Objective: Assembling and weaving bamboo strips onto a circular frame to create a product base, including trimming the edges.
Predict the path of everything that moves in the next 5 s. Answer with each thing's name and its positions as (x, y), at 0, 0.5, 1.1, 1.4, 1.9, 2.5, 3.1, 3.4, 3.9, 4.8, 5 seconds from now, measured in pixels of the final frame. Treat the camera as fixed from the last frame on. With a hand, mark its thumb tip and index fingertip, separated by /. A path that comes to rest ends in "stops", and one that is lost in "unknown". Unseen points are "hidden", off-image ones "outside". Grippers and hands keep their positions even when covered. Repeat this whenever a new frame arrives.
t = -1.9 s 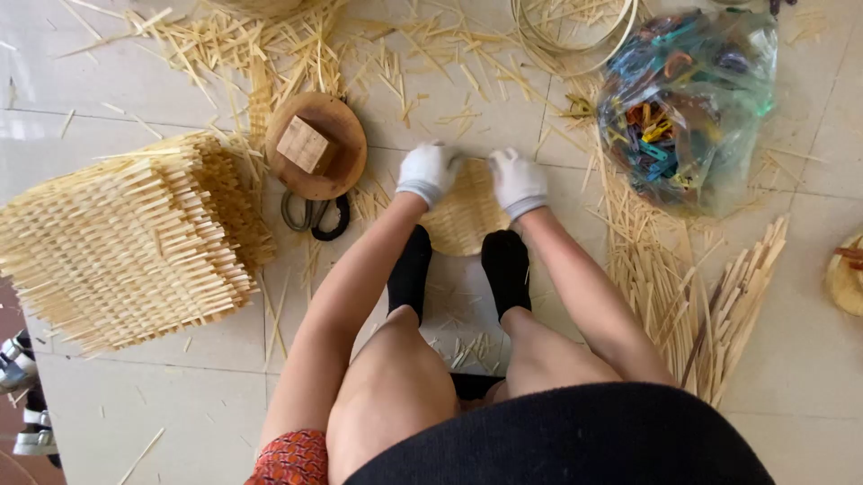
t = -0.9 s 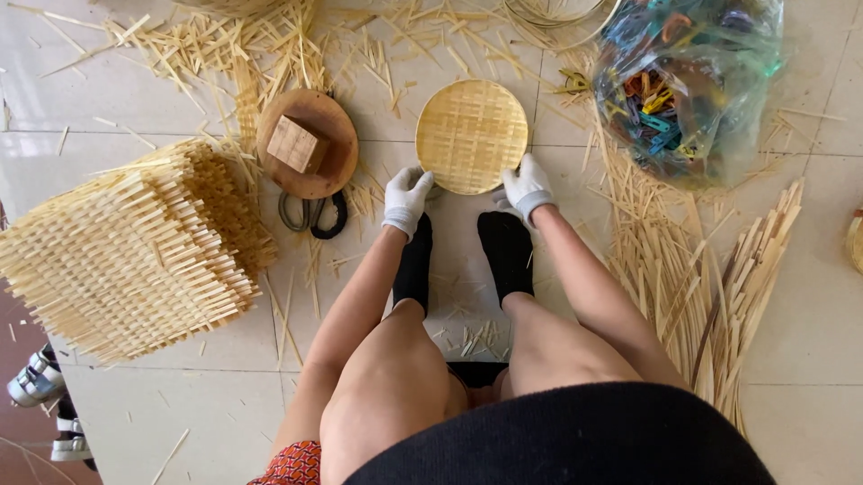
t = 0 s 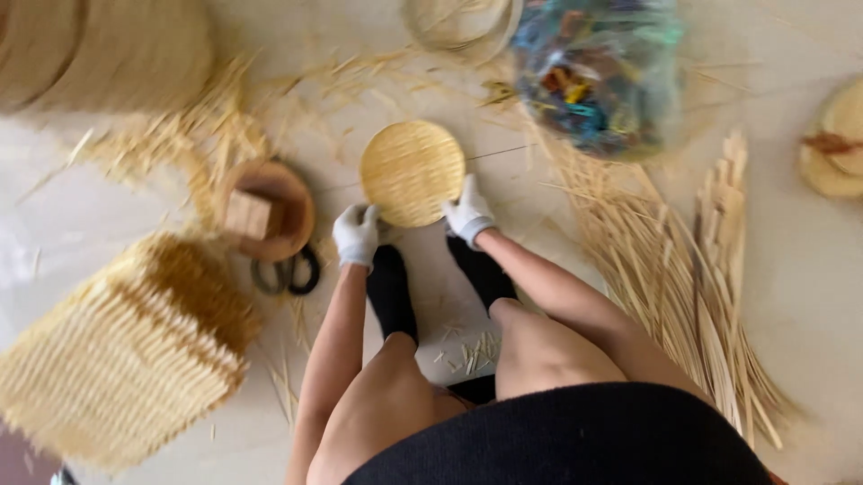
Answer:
round woven bamboo tray: (413, 172) (431, 184) (430, 187) (433, 204) (430, 214) (433, 220) (430, 223) (430, 226) (434, 225) (450, 193) (445, 204)
long thin bamboo rim strip: hidden hidden hidden hidden (591, 94) (569, 115) (480, 118) (476, 130) (454, 140) (414, 158) (447, 86)
left hand: (375, 207)/(373, 209) (368, 216)/(368, 219) (385, 174)/(381, 157) (384, 204)/(381, 188) (383, 202)/(383, 187) (403, 200)/(399, 181) (401, 191)/(400, 187) (405, 188)/(399, 191) (407, 194)/(399, 194) (396, 200)/(388, 206) (398, 190)/(393, 182)
right hand: (445, 199)/(469, 174) (677, 212)/(688, 212) (712, 236)/(715, 235) (575, 168)/(556, 152) (437, 161)/(433, 163) (436, 170)/(429, 168) (432, 178)/(434, 171) (430, 179)/(435, 176) (486, 92)/(499, 61) (439, 147)/(433, 146) (408, 173)/(411, 172)

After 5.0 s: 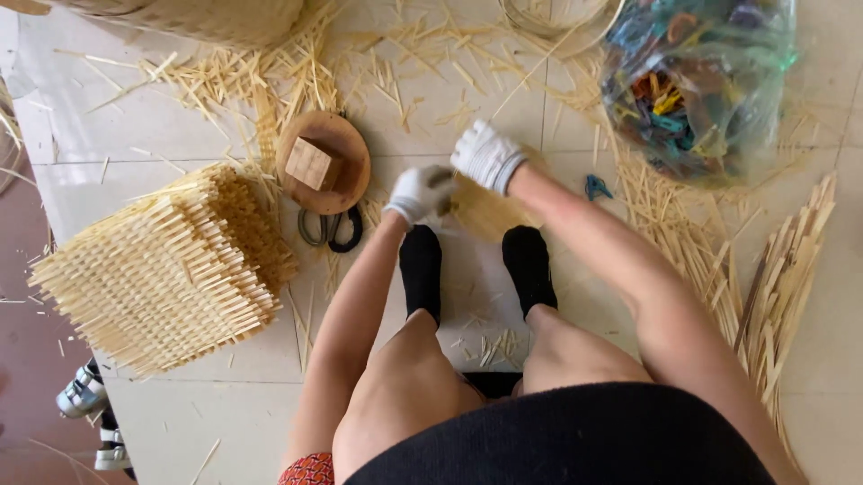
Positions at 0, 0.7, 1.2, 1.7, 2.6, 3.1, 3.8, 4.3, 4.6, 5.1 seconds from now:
round woven bamboo tray: (494, 199) (487, 208) (479, 210) (486, 203) (484, 218) (480, 211) (484, 215) (480, 218) (478, 217) (481, 225)
long thin bamboo rim strip: (526, 78) (469, 164) (466, 166) (474, 154) (484, 171) (483, 163) (480, 167) (473, 173) (472, 176) (469, 181)
left hand: (451, 175)/(448, 166) (442, 216)/(438, 204) (442, 190)/(438, 186) (450, 177)/(459, 163) (438, 210)/(457, 177) (471, 167)/(466, 167) (438, 203)/(432, 199) (440, 215)/(454, 173) (473, 180)/(478, 167) (445, 200)/(444, 192)
right hand: (465, 161)/(467, 159) (503, 166)/(500, 151) (497, 166)/(490, 157) (493, 153)/(497, 149) (505, 179)/(505, 169) (504, 174)/(506, 167) (509, 157)/(517, 156) (501, 181)/(497, 168) (501, 177)/(498, 165) (483, 180)/(488, 175)

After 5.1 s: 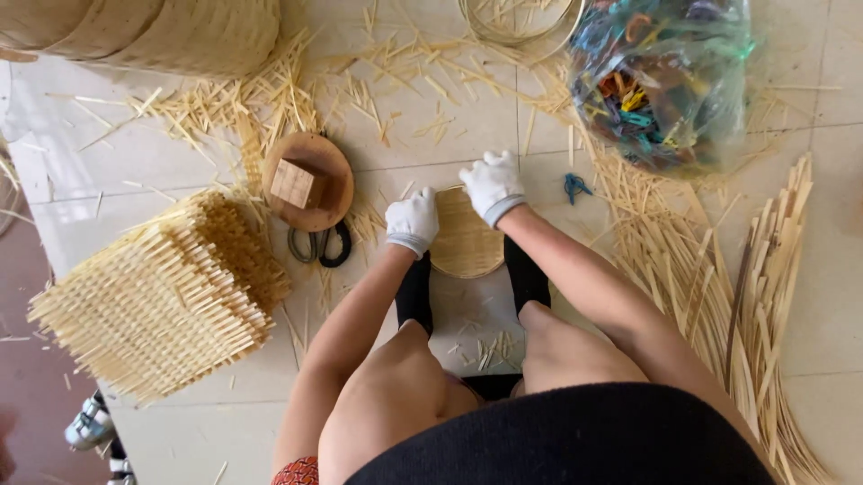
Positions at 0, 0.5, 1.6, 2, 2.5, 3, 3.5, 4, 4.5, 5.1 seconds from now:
round woven bamboo tray: (465, 229) (463, 226) (465, 227) (470, 228) (584, 114) hidden hidden hidden hidden hidden
olive yellow clip: (426, 253) (426, 253) (426, 253) (426, 253) (606, 155) hidden hidden hidden hidden hidden
square woven bamboo mat: (148, 310) (148, 310) (148, 310) (148, 310) (148, 310) (158, 321) (350, 180) (444, 194) stops
round wooden mold with block handle: (309, 181) (309, 181) (309, 181) (309, 181) (309, 181) (309, 181) (308, 180) (308, 179) (438, 203) (442, 202)
left hand: (429, 207)/(427, 199) (426, 208)/(444, 179) (444, 192)/(444, 182) (449, 188)/(451, 183) (337, 198)/(322, 179) (185, 277)/(178, 274) (391, 270)/(402, 259) (325, 200)/(284, 156) (443, 225)/(442, 176) (449, 227)/(442, 175)
right hand: (464, 185)/(468, 180) (465, 181)/(468, 177) (469, 183)/(468, 174) (474, 183)/(473, 176) (629, 106)/(616, 91) (716, 67)/(698, 72) (506, 188)/(469, 177) (489, 199)/(486, 192) (493, 202)/(487, 194) (493, 202)/(491, 202)

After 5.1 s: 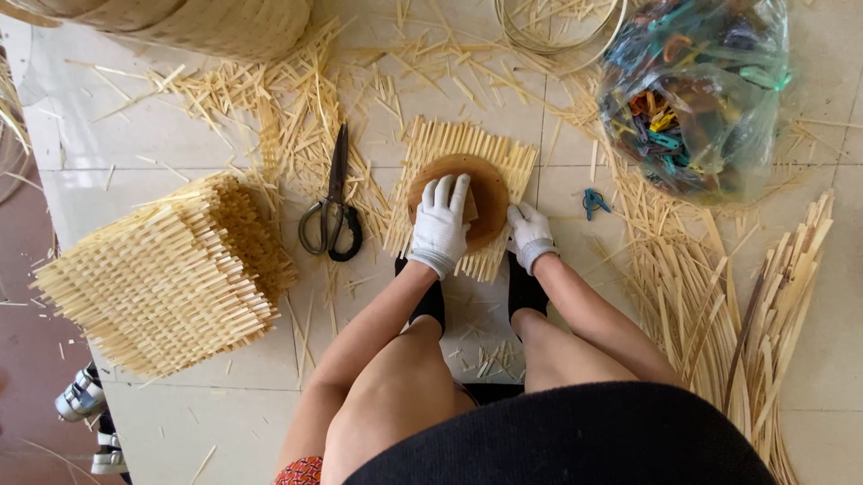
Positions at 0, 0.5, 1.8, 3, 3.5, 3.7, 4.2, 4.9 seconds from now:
square woven bamboo mat: (462, 199) (463, 201) (465, 201) (452, 190) (457, 182) stops
bunch of short flat bamboo strips: hidden hidden hidden hidden hidden hidden (523, 183) (696, 112)
left hand: (465, 228)/(463, 177) (461, 227)/(461, 177) (460, 228)/(462, 176) (430, 216)/(436, 173) (452, 213)/(478, 178) stops
right hand: (508, 208)/(505, 207) (506, 210)/(506, 218) (507, 210)/(512, 223) (482, 200)/(453, 199) (548, 210)/(553, 202) (531, 230)/(532, 234) (538, 229)/(541, 228) (653, 203)/(657, 202)

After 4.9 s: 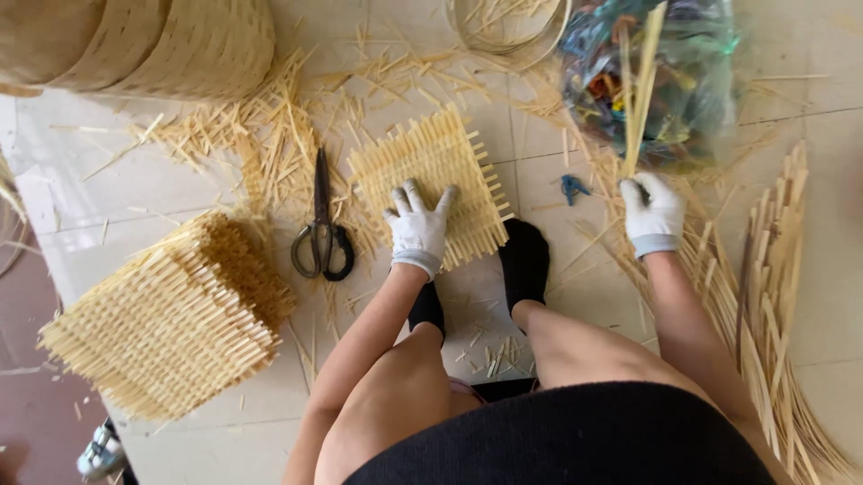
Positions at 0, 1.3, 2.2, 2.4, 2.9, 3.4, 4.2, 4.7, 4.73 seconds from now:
bunch of short flat bamboo strips: (643, 92) (763, 144) stops
left hand: (429, 221)/(450, 184) (424, 216)/(450, 173) (413, 245)/(425, 183) (409, 240)/(425, 185) (403, 241)/(427, 192) (406, 197)/(407, 162) (400, 182)/(384, 137) (403, 177)/(373, 135) (403, 178)/(374, 136)
right hand: (622, 185)/(625, 183) (545, 185)/(540, 173) (469, 239)/(451, 181) (465, 237)/(450, 182) (461, 235)/(449, 185) (456, 201)/(438, 138) (454, 196)/(429, 124) (448, 194)/(446, 103) (447, 194)/(443, 103)

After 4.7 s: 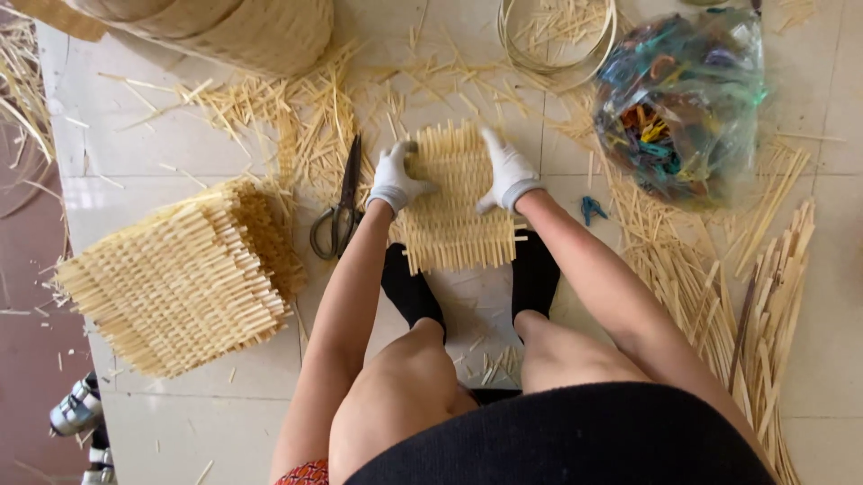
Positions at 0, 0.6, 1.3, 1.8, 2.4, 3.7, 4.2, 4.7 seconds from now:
square woven bamboo mat: (453, 197) (455, 198) (463, 221) (463, 222) (461, 217) (454, 193) stops
left hand: (434, 189)/(413, 145) (435, 193)/(415, 152) (437, 208)/(430, 171) (435, 208)/(438, 190) (433, 208)/(435, 191) (382, 165)/(381, 163) (380, 168)/(379, 156) (378, 170)/(377, 151)
right hand: (474, 211)/(485, 125) (475, 215)/(473, 141) (483, 233)/(479, 163) (477, 237)/(476, 199) (468, 211)/(455, 177) (464, 198)/(438, 156) stops

